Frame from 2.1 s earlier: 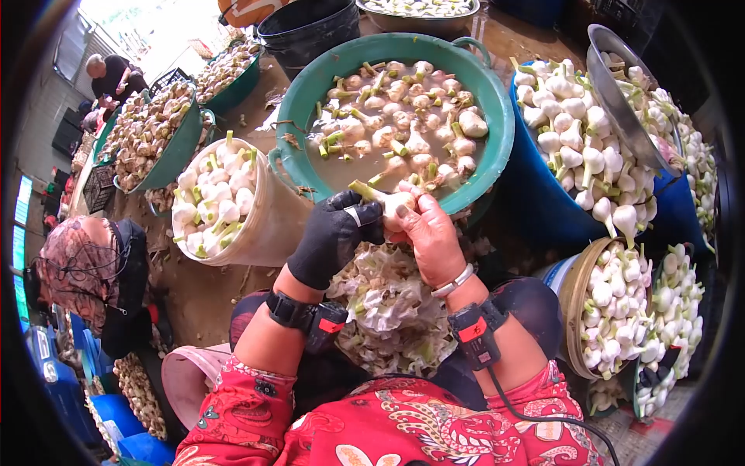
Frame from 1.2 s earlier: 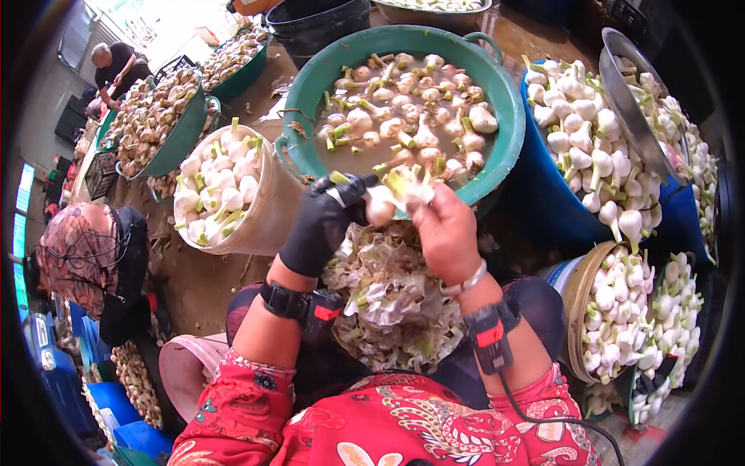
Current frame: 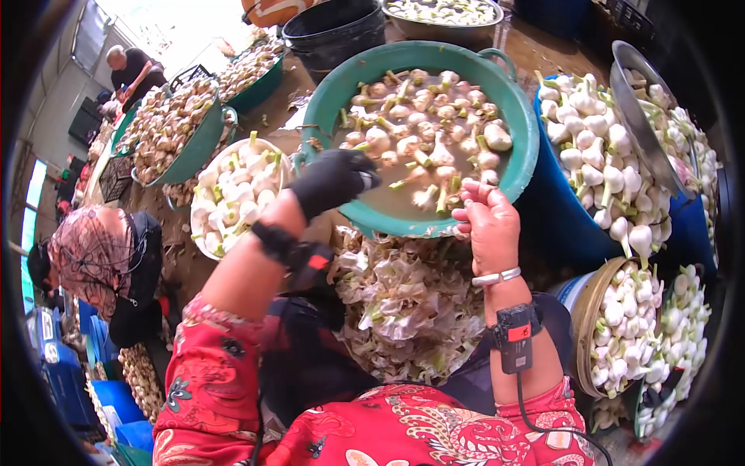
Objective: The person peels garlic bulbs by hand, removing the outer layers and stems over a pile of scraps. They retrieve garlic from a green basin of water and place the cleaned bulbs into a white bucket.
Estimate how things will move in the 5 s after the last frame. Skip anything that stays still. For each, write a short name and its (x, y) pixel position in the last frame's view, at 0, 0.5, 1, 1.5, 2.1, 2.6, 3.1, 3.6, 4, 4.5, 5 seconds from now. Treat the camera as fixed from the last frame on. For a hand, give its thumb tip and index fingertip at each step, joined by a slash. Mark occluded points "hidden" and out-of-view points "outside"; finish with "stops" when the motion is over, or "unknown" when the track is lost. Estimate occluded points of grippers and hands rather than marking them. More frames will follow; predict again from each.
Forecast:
garlic bulb: hidden (438, 208) (424, 230) (424, 231) (425, 230) (420, 239) (421, 266) (421, 255) (403, 256) (415, 238) (380, 218)
left hand: (370, 183)/(367, 169) (414, 195)/(416, 190) (396, 219)/(409, 214) (401, 217)/(413, 212) (396, 215)/(408, 212) (401, 236)/(405, 228) (391, 250)/(405, 239) (398, 245)/(409, 226) (401, 247)/(409, 238) (400, 249)/(405, 207) (372, 221)/(383, 197)
right hand: (469, 200)/(464, 186) (443, 231)/(454, 186) (421, 238)/(422, 209) (425, 233)/(422, 212) (438, 221)/(428, 226) (427, 231)/(416, 221) (428, 241)/(407, 262) (433, 224)/(408, 247) (420, 247)/(420, 247) (425, 235)/(412, 230) (399, 292)/(392, 290)

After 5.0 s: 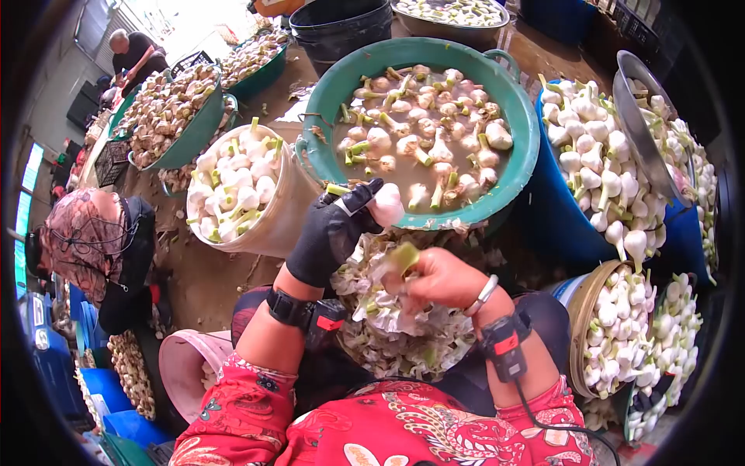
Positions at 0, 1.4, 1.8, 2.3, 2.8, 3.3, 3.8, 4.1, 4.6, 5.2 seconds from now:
garlic bulb: (418, 193) (421, 183) (425, 210) (423, 213) (412, 257) (419, 237) (390, 196) (397, 202) (263, 170) hidden
left hand: (377, 207)/(389, 184) (415, 194)/(418, 194) (410, 204)/(421, 190) (406, 206)/(415, 190) (399, 228)/(403, 215) (402, 224)/(406, 220) (376, 204)/(388, 202) (376, 209)/(391, 196) (249, 169)/(257, 161) (442, 204)/(446, 193)
right hand: (400, 280)/(392, 278) (485, 196)/(484, 178) (428, 233)/(431, 186) (427, 219)/(425, 193) (426, 229)/(402, 247) (424, 214)/(427, 215) (408, 255)/(414, 231) (417, 219)/(419, 209) (398, 277)/(383, 264) (505, 185)/(503, 184)

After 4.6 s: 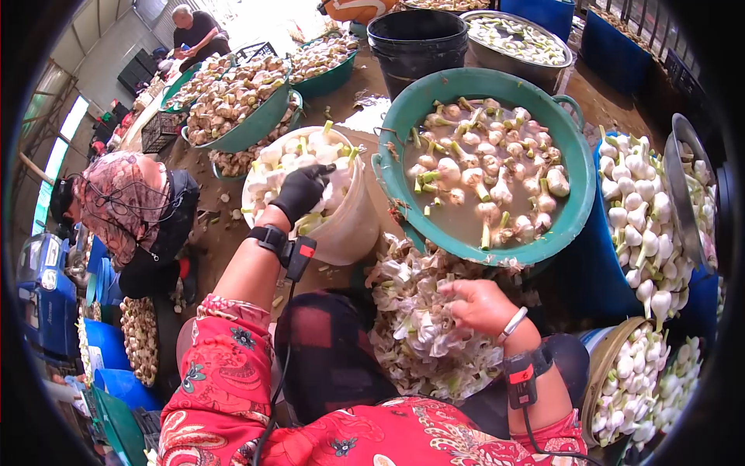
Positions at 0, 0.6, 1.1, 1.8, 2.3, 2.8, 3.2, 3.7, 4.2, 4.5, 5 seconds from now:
garlic bulb: (487, 213) (481, 213) (494, 240) (480, 245) (471, 274) (467, 272) (452, 241) (436, 231) (331, 176) hidden hidden
garlic bulb: hidden hidden hidden hidden hidden hidden (491, 235) (491, 235) (491, 235) (491, 235) (523, 241)
left hand: (323, 174)/(331, 167) (502, 242)/(506, 231) (509, 251)/(519, 241) (482, 233)/(489, 229) (470, 258)/(476, 247) (479, 251)/(483, 245) (452, 228)/(465, 219) (422, 216)/(434, 200) (324, 172)/(334, 166) (477, 222)/(490, 209) (513, 232)/(524, 226)
right hand: (456, 306)/(442, 292) (567, 236)/(565, 235) (515, 268)/(520, 220) (514, 247)/(504, 231) (500, 258)/(473, 265) (494, 253)/(489, 246) (468, 302)/(472, 287) (494, 267)/(497, 262) (492, 257)/(485, 254) (552, 234)/(552, 228) (521, 255)/(535, 231)

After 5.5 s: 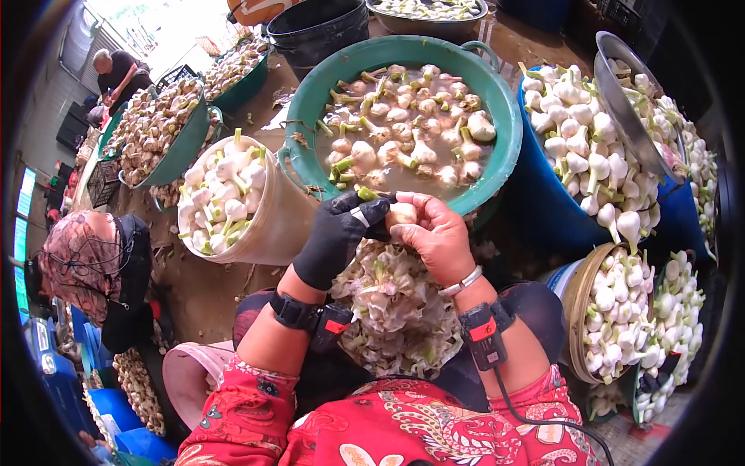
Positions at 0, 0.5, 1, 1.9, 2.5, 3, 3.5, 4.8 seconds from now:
garlic bulb: (400, 216) (400, 249) (398, 242) (172, 272) hidden hidden hidden hidden
garlic bulb: (375, 177) (375, 177) (375, 177) (375, 177) (376, 180) (405, 203) (403, 209) (400, 225)
left hand: (379, 201)/(391, 194) (382, 230)/(391, 222) (384, 228)/(391, 218) (162, 274)/(164, 274) (362, 181)/(367, 166) (381, 199)/(387, 198) (379, 201)/(388, 191) (368, 213)/(365, 190)
right hand: (394, 228)/(397, 198) (410, 223)/(394, 241) (400, 226)/(395, 222) (409, 203)/(404, 205) (450, 180)/(448, 179) (409, 218)/(413, 174) (401, 217)/(403, 191) (414, 209)/(399, 203)

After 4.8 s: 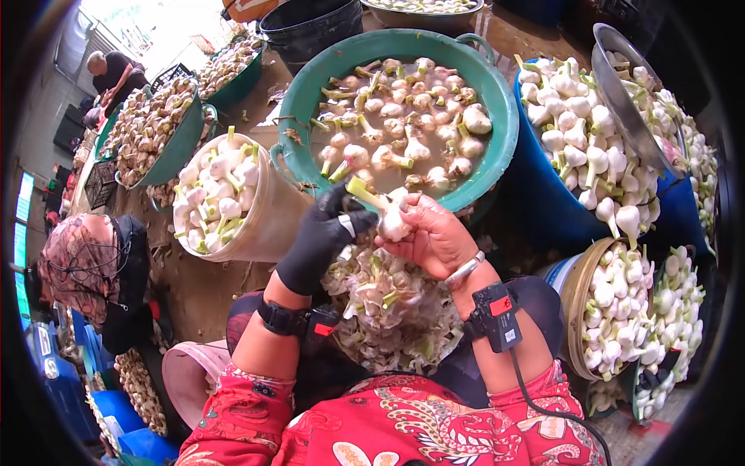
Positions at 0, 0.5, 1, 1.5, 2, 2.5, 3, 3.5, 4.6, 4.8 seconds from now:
garlic bulb: (393, 221) (384, 238) (363, 196) (208, 164) hidden hidden hidden hidden hidden hidden
large garlic bulb: (355, 156) (355, 156) (355, 156) (355, 156) (357, 157) (404, 190) (399, 204) (399, 215) (394, 240) (381, 235)
left hand: (360, 210)/(357, 186) (371, 217)/(375, 198) (345, 195)/(351, 180) (203, 168)/(202, 158) (351, 179)/(345, 145) (362, 189)/(371, 172) (364, 194)/(374, 186) (366, 200)/(378, 194) (373, 225)/(377, 215) (353, 209)/(361, 204)
right hand: (407, 205)/(392, 199) (388, 216)/(381, 209) (383, 252)/(386, 236) (387, 225)/(386, 221) (417, 188)/(416, 183) (397, 217)/(404, 162) (395, 211)/(398, 177) (407, 198)/(394, 191) (395, 211)/(377, 200) (395, 204)/(387, 192)

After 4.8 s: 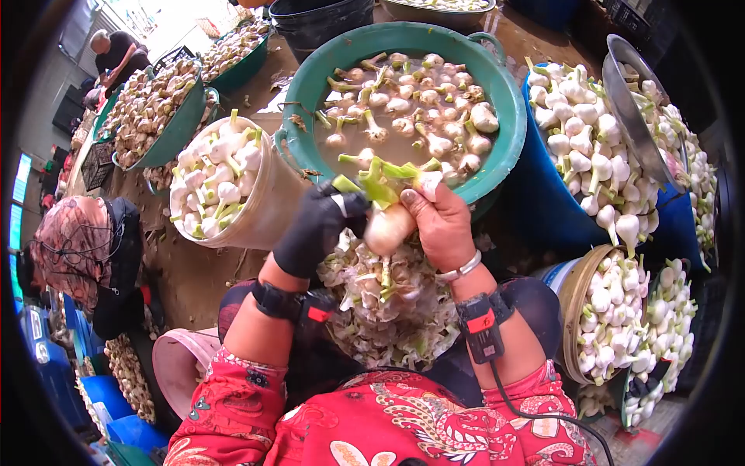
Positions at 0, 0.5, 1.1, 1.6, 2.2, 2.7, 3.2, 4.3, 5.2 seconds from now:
large garlic bulb: (389, 227) (328, 172) (391, 202) (371, 188) (203, 139) (218, 133) hidden hidden hidden
garlic bulb: hidden hidden hidden hidden (378, 176) (378, 176) (385, 181) (403, 202) (390, 219)
left hand: (361, 199)/(370, 195) (306, 181)/(311, 165) (355, 189)/(364, 180) (356, 185)/(357, 168) (190, 137)/(194, 134) (221, 134)/(221, 134) (377, 188)/(380, 169) (376, 195)/(390, 183) (371, 199)/(380, 186)
right hand: (405, 197)/(397, 184) (450, 214)/(439, 201) (418, 204)/(421, 178) (386, 231)/(400, 238) (384, 275)/(383, 272) (381, 256)/(378, 256) (418, 216)/(418, 207) (395, 209)/(400, 183) (401, 203)/(401, 202)

